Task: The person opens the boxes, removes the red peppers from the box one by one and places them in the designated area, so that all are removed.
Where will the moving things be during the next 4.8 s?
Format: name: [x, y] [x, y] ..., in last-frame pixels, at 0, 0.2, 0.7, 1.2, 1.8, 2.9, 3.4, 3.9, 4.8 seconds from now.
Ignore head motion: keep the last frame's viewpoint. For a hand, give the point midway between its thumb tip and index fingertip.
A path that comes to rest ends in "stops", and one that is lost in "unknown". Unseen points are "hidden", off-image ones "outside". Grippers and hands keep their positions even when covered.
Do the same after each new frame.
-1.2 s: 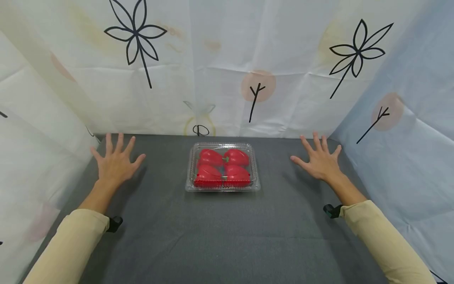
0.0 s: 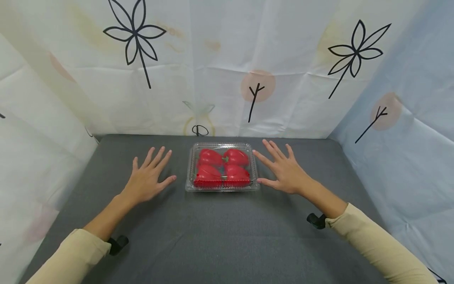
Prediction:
left hand: [171, 165] [177, 173] [183, 181] [185, 183] stops
right hand: [256, 168] [250, 175] [236, 186] [222, 194] [211, 193] [198, 192] [198, 189] stops

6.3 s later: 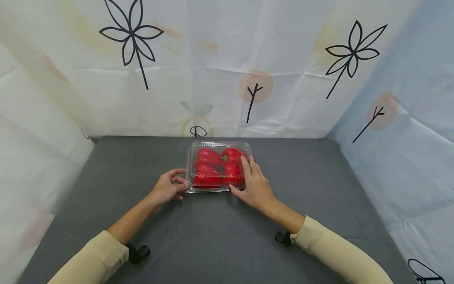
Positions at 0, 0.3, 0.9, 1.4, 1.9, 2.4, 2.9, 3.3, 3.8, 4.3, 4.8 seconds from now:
clear plastic clamshell box: [220, 167] [220, 167] [220, 167] [221, 168] [220, 169] [220, 169] [221, 171] [221, 173] [222, 177] [223, 179] [224, 181]
left hand: [186, 179] [186, 179] [186, 178] [187, 178] [187, 178] [186, 178] [185, 180] [186, 181] [186, 185] [186, 192] [187, 197]
right hand: [235, 172] [239, 173] [241, 173] [243, 174] [244, 175] [244, 177] [244, 179] [246, 172] [254, 154] [259, 136] [255, 126]

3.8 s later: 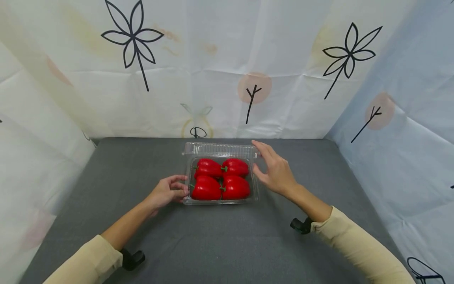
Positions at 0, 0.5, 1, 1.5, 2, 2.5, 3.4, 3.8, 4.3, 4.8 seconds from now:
clear plastic clamshell box: [221, 177] [223, 179] [224, 181] [223, 182] [224, 185] [225, 189] stops
left hand: [186, 185] [186, 191] [187, 197] [188, 198] [188, 201] [188, 205] stops
right hand: [253, 154] [257, 136] [254, 126] [249, 121] [248, 130] [249, 143] [251, 152] [248, 163] [244, 190] [242, 193]

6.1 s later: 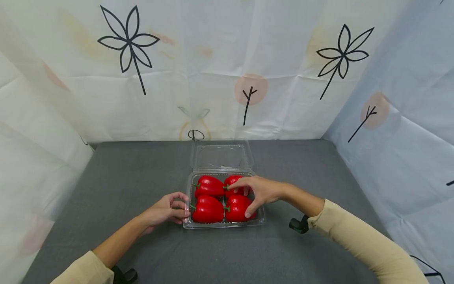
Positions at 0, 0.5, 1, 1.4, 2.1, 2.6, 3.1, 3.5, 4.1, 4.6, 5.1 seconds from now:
red bell pepper: [240, 208] [240, 208] [240, 208] [240, 208] [240, 207] [240, 206] [240, 204] [239, 202] [252, 175] [269, 153] [284, 149]
right hand: [236, 203] [234, 205] [236, 207] [236, 208] [236, 207] [237, 207] [237, 204] [238, 200] [250, 172] [271, 148] [287, 143]

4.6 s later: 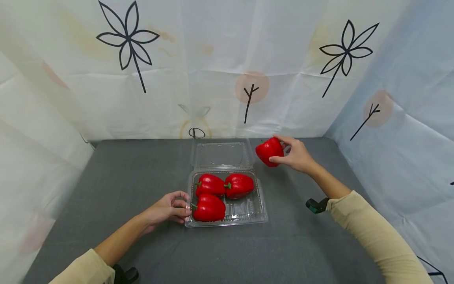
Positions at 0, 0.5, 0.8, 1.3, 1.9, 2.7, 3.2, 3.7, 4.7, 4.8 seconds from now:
red bell pepper: [270, 152] [285, 147] [291, 148] [297, 150] stops
right hand: [272, 147] [289, 142] [295, 143] [301, 145] [300, 145] [277, 145] [248, 167] [238, 185] stops

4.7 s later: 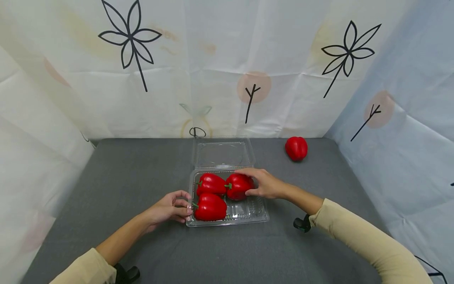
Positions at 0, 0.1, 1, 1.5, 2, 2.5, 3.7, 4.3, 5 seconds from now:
red bell pepper: [240, 186] [240, 186] [247, 172] [264, 154] [277, 147] [278, 148] [275, 153] stops
right hand: [239, 184] [239, 184] [248, 170] [266, 153] [278, 145] [280, 145] [273, 149] [252, 157] [224, 187]

